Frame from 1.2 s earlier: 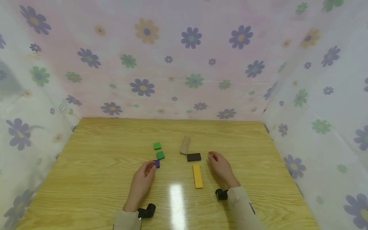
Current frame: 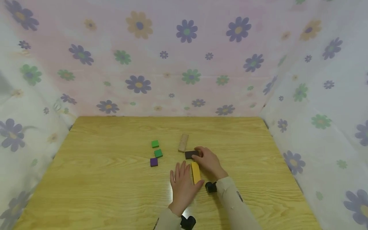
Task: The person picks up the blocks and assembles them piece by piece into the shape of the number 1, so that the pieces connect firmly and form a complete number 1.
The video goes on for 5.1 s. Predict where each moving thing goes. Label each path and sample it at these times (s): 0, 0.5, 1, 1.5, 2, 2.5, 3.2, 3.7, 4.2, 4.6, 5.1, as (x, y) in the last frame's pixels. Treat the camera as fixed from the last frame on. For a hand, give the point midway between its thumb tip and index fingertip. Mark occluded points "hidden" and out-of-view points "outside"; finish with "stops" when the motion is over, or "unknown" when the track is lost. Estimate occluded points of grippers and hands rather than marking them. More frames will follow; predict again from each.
long yellow block: (196, 173) (197, 175) (191, 175) (186, 173) (184, 176) (184, 175) (182, 174) stops
black rectangular block: (192, 155) (191, 155) (192, 156) (190, 157) (188, 158) (186, 159) (182, 162) stops
left hand: (200, 173) (199, 177) (190, 177) (185, 176) (183, 177) (185, 175) (182, 175) stops
right hand: (197, 153) (196, 155) (197, 155) (195, 155) (195, 152) (190, 154) (185, 158) (184, 159) (190, 152) (192, 146) (191, 141)

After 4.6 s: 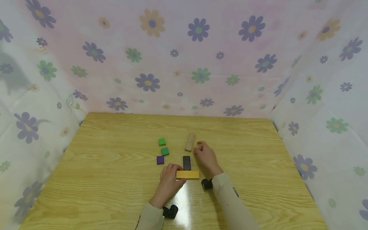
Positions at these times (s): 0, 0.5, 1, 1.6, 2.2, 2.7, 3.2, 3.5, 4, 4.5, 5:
right hand: (199, 146) (198, 140) (195, 138) (192, 138) (188, 140) (189, 141) (189, 142) stops

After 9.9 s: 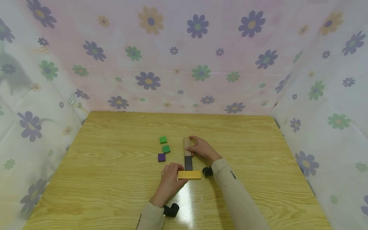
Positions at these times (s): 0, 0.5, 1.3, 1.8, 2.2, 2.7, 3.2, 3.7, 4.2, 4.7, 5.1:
dark green square block: (166, 149) (166, 149) (166, 149) (166, 149) (166, 149) (166, 150) (167, 150) (168, 142) (185, 130) (193, 133) (192, 133)
right hand: (191, 142) (195, 140) (188, 140) (176, 148) (168, 148) (167, 151) (168, 151) (169, 144) (187, 129) (195, 132) (196, 134)

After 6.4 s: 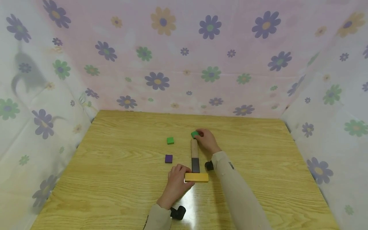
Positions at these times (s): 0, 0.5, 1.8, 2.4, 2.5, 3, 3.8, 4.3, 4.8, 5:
left hand: (196, 179) (196, 178) (196, 179) (197, 177) (197, 176) (193, 171) (172, 164) (170, 160) (173, 157) (174, 157)

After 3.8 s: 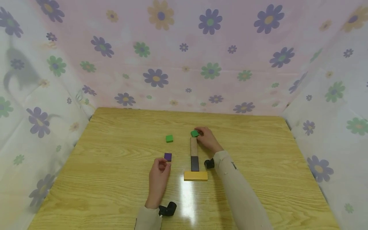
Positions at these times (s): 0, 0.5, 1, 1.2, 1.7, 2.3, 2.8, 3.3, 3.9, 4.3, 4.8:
purple square block: (168, 157) (168, 157) (169, 156) (170, 155) (177, 152) (183, 141) (188, 134) stops
left hand: (172, 163) (169, 159) (172, 156) (173, 156) (179, 154) (186, 142) (191, 135) stops

